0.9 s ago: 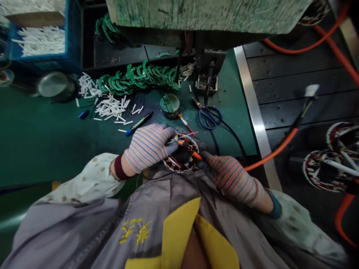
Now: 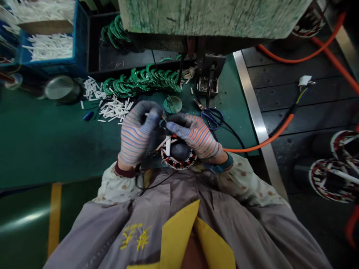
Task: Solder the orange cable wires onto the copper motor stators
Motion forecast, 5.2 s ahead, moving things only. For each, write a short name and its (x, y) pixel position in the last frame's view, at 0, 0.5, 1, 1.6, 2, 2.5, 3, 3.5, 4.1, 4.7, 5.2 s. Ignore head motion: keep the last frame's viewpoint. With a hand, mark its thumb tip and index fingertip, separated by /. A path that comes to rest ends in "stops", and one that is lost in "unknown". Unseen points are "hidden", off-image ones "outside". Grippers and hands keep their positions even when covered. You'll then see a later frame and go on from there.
orange cable with white connector: (257, 147) (242, 143) (248, 143) (247, 144) (246, 145) (246, 148) (247, 150) (248, 150) (252, 152) stops
left hand: (162, 112)/(161, 119) (162, 107)/(158, 109) (175, 108)/(166, 111) (178, 107)/(166, 114) (174, 108)/(168, 113) (177, 109)/(168, 114) (176, 108)/(169, 114) (172, 110)/(166, 116) (185, 117)/(175, 123) (169, 120)/(174, 117) (171, 113)/(174, 112)
right hand: (166, 129)/(165, 129) (168, 117)/(166, 120) (167, 120)/(167, 122) (165, 124)/(166, 127) (171, 123)/(172, 130) (167, 123)/(169, 131) (168, 122)/(170, 132) (165, 124)/(168, 130) (177, 148)/(173, 136) (191, 129)/(189, 122) (190, 130)/(190, 120)

